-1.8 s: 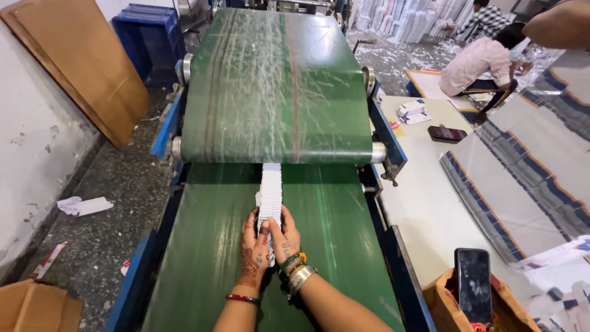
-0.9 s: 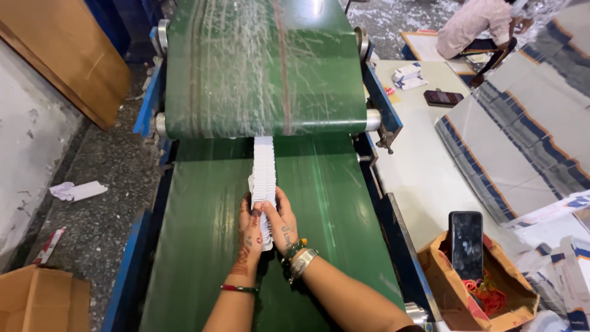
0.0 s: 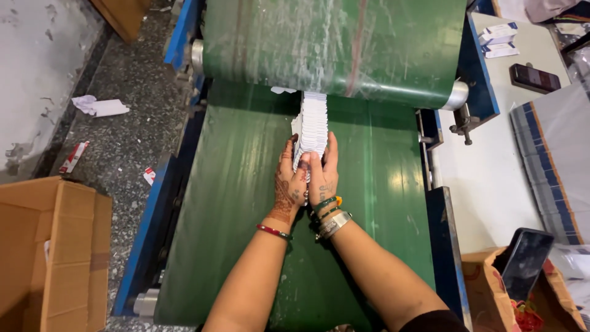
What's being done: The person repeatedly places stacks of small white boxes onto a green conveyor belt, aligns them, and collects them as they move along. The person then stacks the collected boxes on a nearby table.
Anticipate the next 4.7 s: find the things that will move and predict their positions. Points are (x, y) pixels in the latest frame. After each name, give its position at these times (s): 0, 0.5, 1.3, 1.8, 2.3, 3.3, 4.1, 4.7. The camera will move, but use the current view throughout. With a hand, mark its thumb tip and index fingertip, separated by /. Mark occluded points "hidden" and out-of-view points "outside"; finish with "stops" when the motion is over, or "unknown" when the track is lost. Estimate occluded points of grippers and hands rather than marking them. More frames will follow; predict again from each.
stack of flat white cartons: (311, 138) (310, 142) (317, 151) (321, 200) (361, 284) (316, 229) (321, 243) (350, 271)
left hand: (307, 154)/(293, 135) (308, 157)/(289, 135) (312, 105)/(314, 109) (312, 183)/(316, 172) outside/(319, 240) (321, 259)/(317, 200) (319, 272)/(313, 217) (349, 322)/(348, 257)
right hand: (314, 153)/(330, 133) (314, 156)/(331, 132) (327, 101)/(315, 108) (324, 195)/(323, 175) outside/(376, 250) (334, 245)/(359, 195) (505, 299)/(512, 297) (445, 299)/(443, 291)

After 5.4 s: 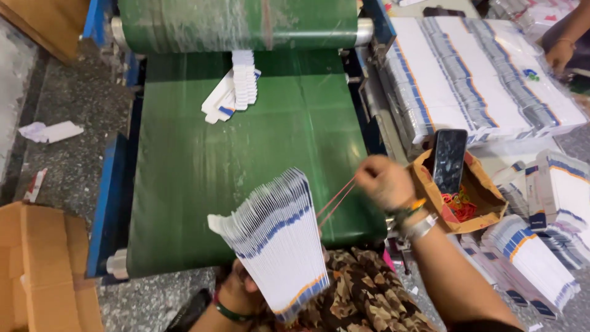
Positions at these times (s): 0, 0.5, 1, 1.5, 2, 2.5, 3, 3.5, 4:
stack of flat white cartons: (277, 242) (302, 192) (254, 166) (287, 181) (270, 193) (433, 185) outside hidden hidden
small bunch of loose white cartons: (221, 99) (221, 99) (221, 99) (221, 99) (221, 99) (222, 129) (218, 152) (293, 201) (278, 222)
red rubber band: (336, 201) (324, 159) (297, 205) hidden hidden hidden hidden hidden hidden
left hand: (287, 261)/(306, 215) (303, 230)/(273, 178) (247, 162)/(258, 151) (291, 209)/(267, 153) (233, 152)/(196, 139) (221, 155)/(200, 145) (208, 177)/(207, 179) (294, 256)/(290, 242) (266, 231)/(297, 217)
right hand: (360, 174)/(361, 173) (367, 219)/(345, 160) (324, 242)/(297, 215) (333, 189)/(344, 141) (291, 213)/(278, 156) (434, 222)/(463, 172) outside (370, 204)/(363, 185) (301, 229)/(306, 204)

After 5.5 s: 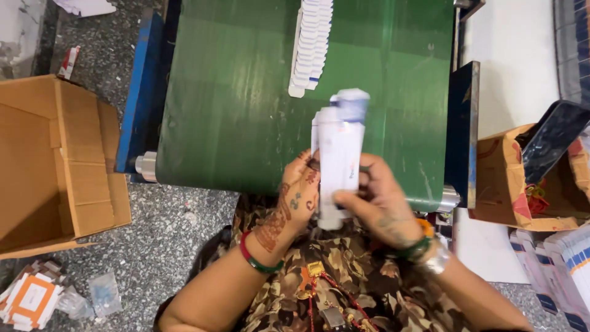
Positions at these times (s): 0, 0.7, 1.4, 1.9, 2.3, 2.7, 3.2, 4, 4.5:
small bunch of loose white cartons: (339, 157) (413, 108) hidden hidden hidden hidden hidden hidden hidden
stack of flat white cartons: (312, 48) (312, 48) (301, 37) (306, 8) (305, 0) (302, 5) (302, 10) stops
left hand: (320, 159)/(333, 152) (273, 124)/(282, 111) (286, 73)/(291, 70) (303, 31)/(287, 10) (300, 31)/(286, 11) (297, 36)/(284, 16) (294, 46)/(281, 27) (295, 51)/(283, 33) (295, 55)/(282, 35)
right hand: (340, 195)/(347, 164) (415, 137)/(428, 108) (309, 97)/(311, 62) (310, 29)/(320, 16) (305, 33)/(320, 18) (302, 34)/(318, 19) (301, 47)/(318, 31) (301, 49)/(318, 31) (300, 52)/(316, 35)

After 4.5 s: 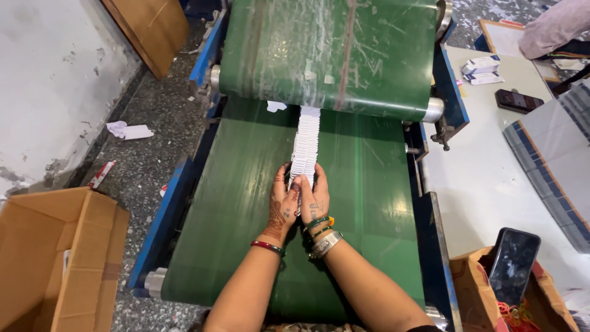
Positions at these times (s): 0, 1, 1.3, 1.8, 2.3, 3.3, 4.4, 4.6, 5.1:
stack of flat white cartons: (305, 155) (318, 156) (318, 168) (327, 241) (344, 246) (312, 226) (287, 242) (282, 253) (283, 266)
left hand: (299, 178)/(289, 163) (310, 111)/(315, 117) (310, 133)/(305, 135) (329, 229)/(327, 211) (345, 289)/(324, 206) (314, 244)/(313, 198) (285, 269)/(287, 224) (267, 285)/(284, 244) (261, 300)/(286, 264)
right hand: (303, 176)/(315, 164) (324, 110)/(315, 116) (327, 123)/(312, 131) (335, 233)/(330, 221) (328, 256)/(342, 219) (318, 239)/(327, 200) (513, 313)/(516, 315) (512, 311)/(516, 315) (534, 312)/(545, 314)

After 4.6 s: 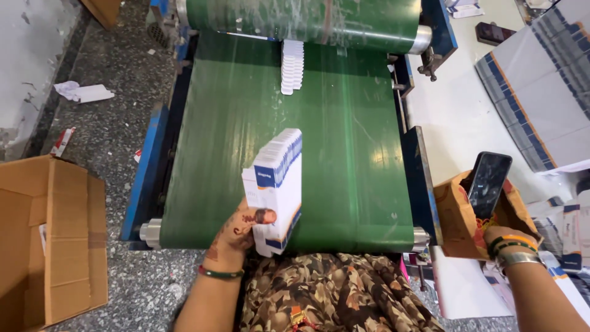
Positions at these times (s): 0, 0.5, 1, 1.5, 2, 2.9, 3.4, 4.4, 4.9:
stack of flat white cartons: (277, 189) (279, 201) (335, 211) (316, 209) (319, 208) (317, 201) (323, 173) (325, 181) (327, 194)
red rubber band: hidden hidden hidden hidden hidden (369, 190) (343, 207) hidden hidden
left hand: (266, 219)/(276, 183) (261, 234)/(280, 202) (312, 246)/(340, 215) (306, 236)/(331, 210) (303, 240)/(328, 210) (315, 248)/(307, 195) (330, 188)/(317, 159) (318, 215)/(310, 155) (255, 182)/(239, 156)
right hand: (483, 229)/(486, 233) (503, 225)/(512, 225) (372, 203)/(367, 198) (344, 207)/(345, 200) (348, 209)/(347, 203) (423, 182)/(427, 185) (357, 277)/(339, 222) (355, 196)/(375, 144) (333, 222)/(328, 169)

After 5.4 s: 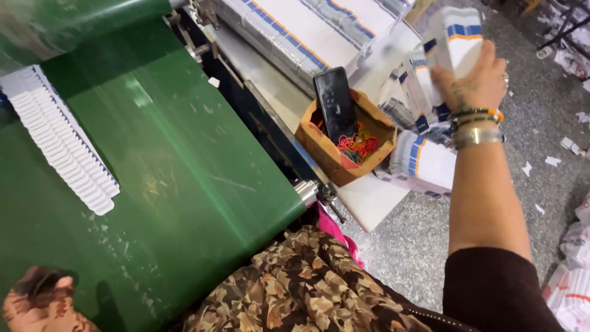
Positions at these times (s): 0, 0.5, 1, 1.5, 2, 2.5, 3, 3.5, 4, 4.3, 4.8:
single white and blue carton: outside outside outside outside outside outside outside outside outside (55, 263) (166, 232)
banded bundle of white cartons: (426, 163) (426, 163) (425, 156) (443, 149) (387, 194) stops
left hand: (57, 274)/(23, 272) (48, 273)/(17, 270) (52, 270)/(27, 264) (67, 268)/(50, 258) (16, 171)/outside outside outside outside outside outside/(39, 307) (84, 279)/(88, 255)
right hand: (434, 76)/(490, 42) (533, 85)/(572, 82) (469, 169)/(442, 151) (473, 153)/(454, 138) (284, 200)/(276, 186) (273, 216)/(269, 206) (279, 219)/(275, 213) (234, 222)/(230, 219) (35, 281)/(14, 272) (103, 260)/(86, 257) (176, 232)/(170, 211)

